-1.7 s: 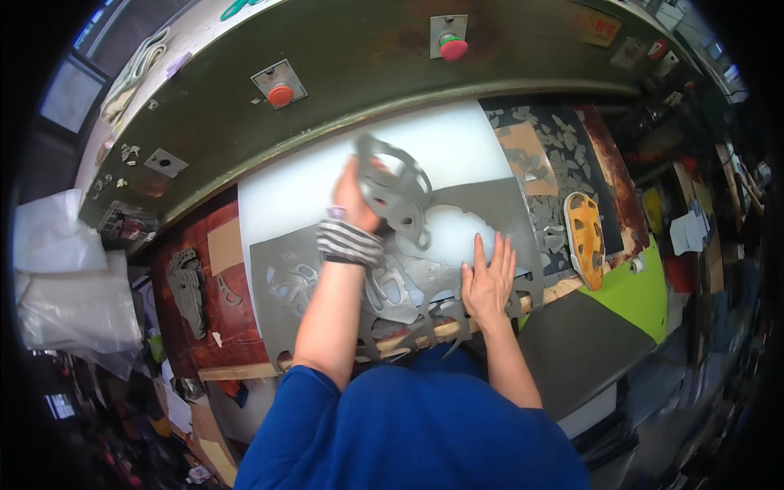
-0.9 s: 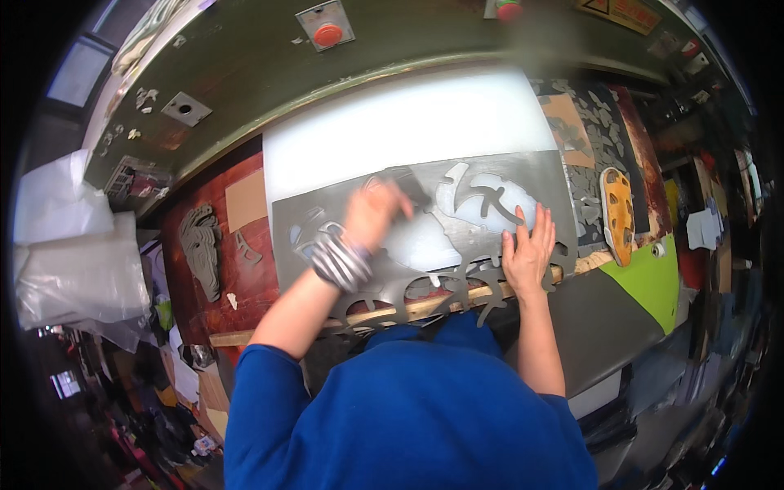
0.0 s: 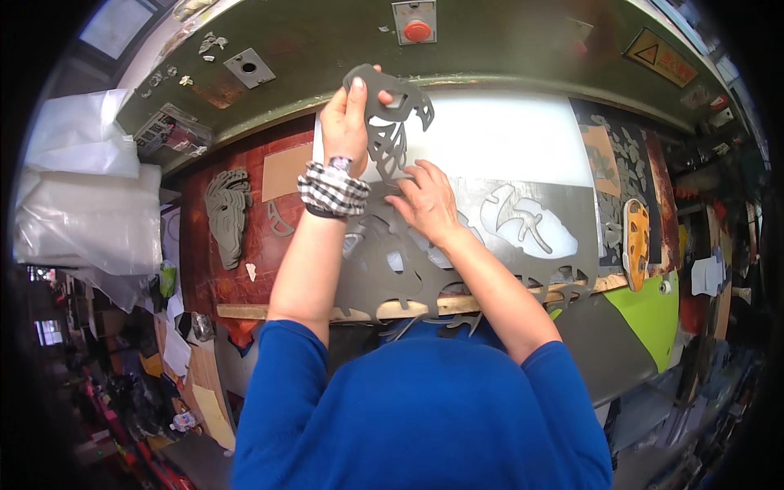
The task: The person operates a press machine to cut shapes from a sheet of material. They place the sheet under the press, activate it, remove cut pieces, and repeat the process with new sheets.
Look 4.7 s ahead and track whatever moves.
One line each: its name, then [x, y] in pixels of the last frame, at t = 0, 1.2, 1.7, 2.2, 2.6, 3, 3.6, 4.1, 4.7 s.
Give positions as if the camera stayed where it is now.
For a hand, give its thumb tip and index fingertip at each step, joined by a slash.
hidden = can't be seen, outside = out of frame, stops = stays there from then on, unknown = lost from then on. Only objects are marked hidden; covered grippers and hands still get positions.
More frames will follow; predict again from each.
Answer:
gray sheet with many cutouts: [466, 251] [466, 251] [466, 235] [455, 235] [456, 229] [446, 229] [448, 227] [457, 231] [463, 220]
bunch of gray cut shoe pieces: [387, 113] [377, 136] [352, 116] [367, 227] [359, 211] [195, 133] [175, 160] [215, 127] [274, 194]
left hand: [355, 81]/[373, 74] [333, 141]/[346, 127] [306, 101]/[319, 84] [411, 284]/[421, 252] [352, 205]/[369, 199] [125, 129]/[144, 123] [137, 147]/[147, 141] [213, 137]/[204, 120] [328, 260]/[317, 237]
right hand: [394, 200]/[404, 184] [427, 124]/[425, 135] [445, 282]/[449, 275] [435, 282]/[439, 283] [433, 267]/[436, 264] [433, 265]/[434, 258] [439, 262]/[442, 256] [447, 265]/[448, 259] [590, 233]/[602, 231]

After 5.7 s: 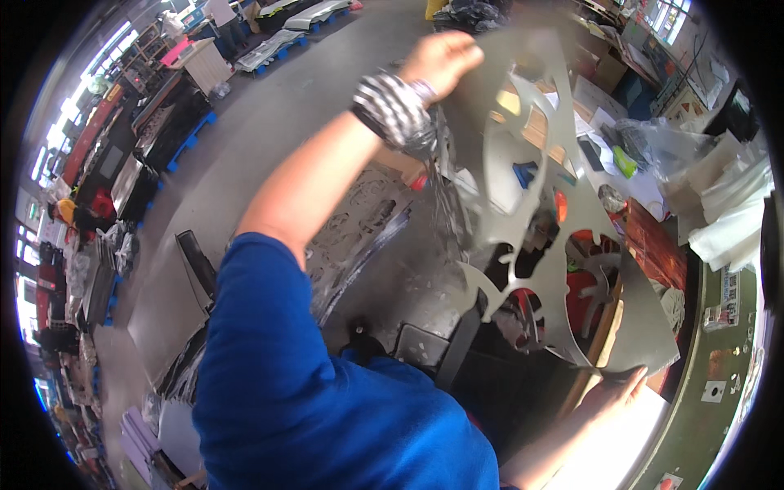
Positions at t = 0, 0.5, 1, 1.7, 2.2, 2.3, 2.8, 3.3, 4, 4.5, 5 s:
gray sheet with many cutouts: [551, 233] [289, 230] [289, 230] [289, 230] [289, 230] [289, 230] [289, 230] [289, 230] [289, 230] hidden hidden
large plain gray sheet: hidden [170, 309] [170, 309] [170, 309] [165, 315] [159, 314] [122, 309] [147, 343] [188, 317] [221, 313] [338, 468]
left hand: [479, 59]/[476, 48] [239, 258]/[238, 260] [298, 354]/[301, 353] [228, 325]/[230, 323] [216, 318]/[223, 316] [196, 310]/[205, 308] [152, 316]/[164, 317] [211, 305]/[224, 300] [228, 284]/[226, 280] [336, 347]/[327, 378] [438, 374]/[435, 378]
right hand: [641, 373]/[639, 360] [312, 317]/[309, 305] [317, 294]/[317, 292] [343, 289]/[350, 288] [316, 290]/[324, 291] [320, 291]/[328, 290] [302, 291]/[308, 290] [240, 271]/[239, 297] [199, 255]/[204, 259] [199, 285]/[193, 294] outside

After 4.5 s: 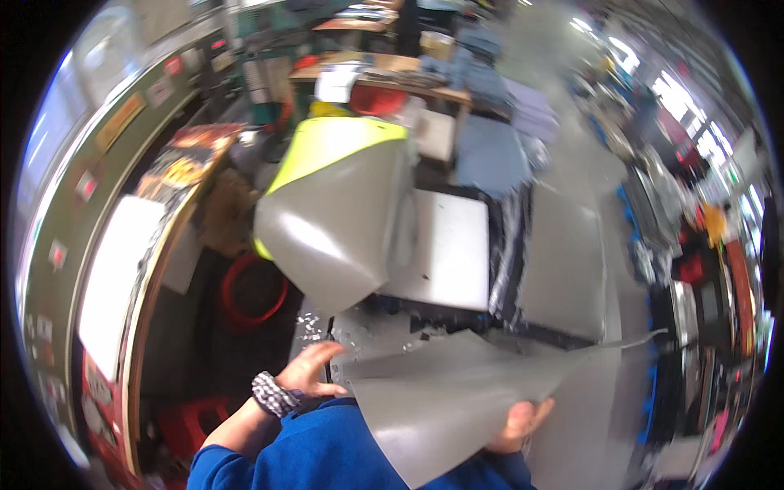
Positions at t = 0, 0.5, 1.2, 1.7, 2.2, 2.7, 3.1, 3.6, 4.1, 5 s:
yellow cutting die: [181, 171] [181, 171] [181, 171] [181, 171] [188, 170] [200, 167] [200, 175] [100, 251] [98, 317] hidden
large plain gray sheet: [459, 398] [249, 310] [109, 288] [118, 261] [112, 276] [119, 270] [109, 275] stops
red sliding press table with wooden edge: [129, 282] [129, 282] [129, 282] [129, 282] [129, 282] [129, 282] [129, 282] [129, 282] [129, 282] [91, 285]
white cutting board: [120, 282] [120, 282] [120, 282] [120, 282] [120, 282] [120, 282] [120, 282] [120, 282] [120, 282] [102, 282]
left hand: [345, 391]/[344, 353] [248, 391]/[252, 382] [142, 386]/[144, 383] [127, 392]/[131, 391] [132, 331]/[119, 321] [114, 299]/[106, 294] [120, 361]/[111, 361] [122, 356]/[109, 352] [114, 349]/[104, 346] [101, 330]/[100, 331]
right hand: [505, 405]/[518, 380] [118, 229]/[127, 223] [221, 217]/[230, 218] [194, 214]/[198, 207] [193, 181]/[194, 159] [213, 178]/[214, 156] [214, 159]/[205, 175] [115, 268]/[117, 246] [118, 328]/[100, 305] [114, 217]/[118, 192]

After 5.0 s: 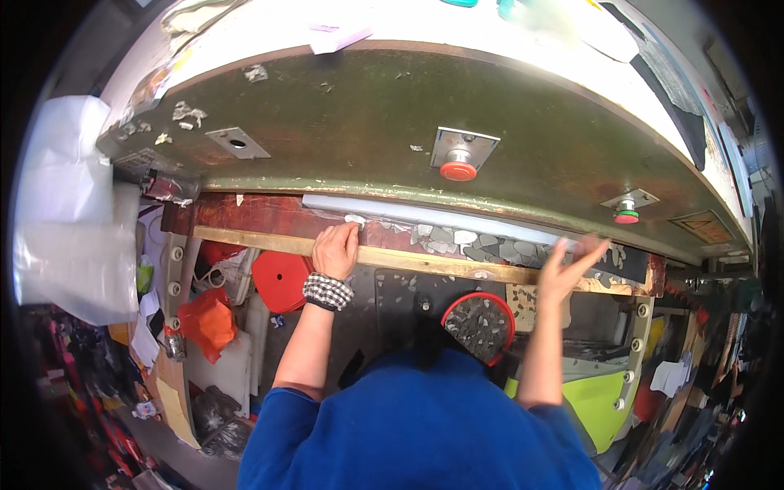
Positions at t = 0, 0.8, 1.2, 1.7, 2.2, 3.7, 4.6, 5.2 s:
yellow cutting die: hidden [375, 242] [394, 288] [503, 311] [438, 278] [444, 230] [485, 299] [511, 324]
red sliding press table with wooden edge: [429, 239] [411, 295] [411, 295] [411, 295] [411, 295] [428, 265] [424, 294] [424, 294]
white cutting board: [441, 220] [435, 287] [435, 287] [435, 287] [435, 287] [447, 252] [445, 288] [445, 288]
left hand: [355, 231]/[353, 228] [343, 279]/[340, 267] [355, 296]/[352, 293] [349, 292]/[341, 296] [337, 331]/[336, 318] [365, 295]/[361, 300] [432, 288]/[422, 287] [405, 300]/[403, 296]
right hand: [558, 240]/[596, 237] [375, 288]/[394, 247] [400, 340]/[436, 287] [487, 354]/[514, 323] [423, 328]/[464, 292] [492, 282]/[508, 265] [496, 349]/[513, 316] [488, 369]/[515, 351]

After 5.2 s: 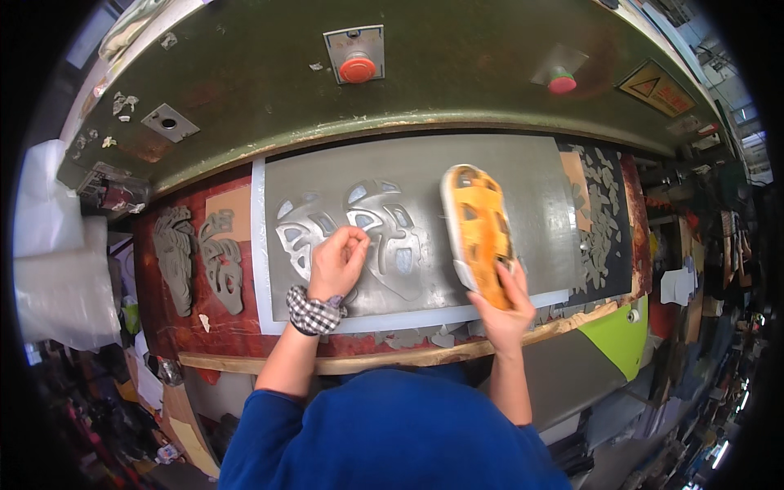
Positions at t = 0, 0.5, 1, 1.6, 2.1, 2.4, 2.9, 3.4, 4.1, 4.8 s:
yellow cutting die: [479, 235] [437, 176] [440, 127] [440, 127] [432, 165] [447, 195] [486, 214] [597, 320] [503, 212] [487, 126]
red sliding press table with wooden edge: [398, 251] [389, 243] [398, 226] [396, 207] [392, 230] [405, 244] [405, 244] [405, 244] [405, 244] [396, 232]
white cutting board: [413, 236] [403, 226] [393, 201] [398, 180] [402, 213] [411, 234] [411, 234] [411, 234] [411, 234] [388, 202]
left hand: [363, 243]/[360, 240] [325, 286]/[322, 285] [323, 215]/[322, 216] [321, 206]/[317, 215] [342, 265]/[340, 268] [398, 266]/[399, 235] [448, 207]/[442, 217] [439, 190]/[428, 163] [418, 309]/[426, 303] [336, 221]/[338, 215]
right hand: [473, 296]/[497, 267] [444, 249]/[456, 236] [520, 85]/[587, 87] [466, 214]/[469, 200] [433, 212]/[464, 167] [444, 252]/[480, 213] [500, 259]/[516, 226] [606, 346]/[590, 316] [489, 268]/[529, 235] [527, 75]/[584, 75]

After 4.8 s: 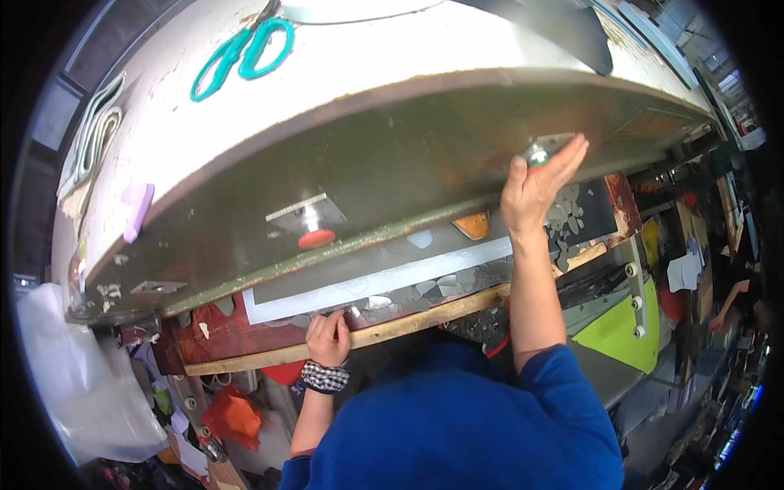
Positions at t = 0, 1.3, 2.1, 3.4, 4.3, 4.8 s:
yellow cutting die: [472, 225] [483, 264] [627, 345] [595, 342] stops
large plain gray sheet: [386, 255] [386, 255] [412, 309] [415, 316] stops
bunch of gray cut shoe pieces: [428, 304] [428, 304] [428, 304] [427, 340] [378, 330] [313, 362]
red sliding press table with wooden edge: [398, 294] [394, 277] [398, 293] stops
white cutting board: [386, 272] [400, 284] [407, 309] stops
left hand: [340, 319]/[341, 315] [374, 378]/[373, 374] [452, 417]/[459, 399] [454, 404]/[462, 385] [359, 370]/[368, 355] [364, 440]/[354, 412]
right hand: [511, 156]/[576, 137] [471, 300]/[505, 262] [611, 374]/[628, 339] [504, 368]/[523, 341] [427, 405]/[432, 383] [428, 402]/[427, 382]

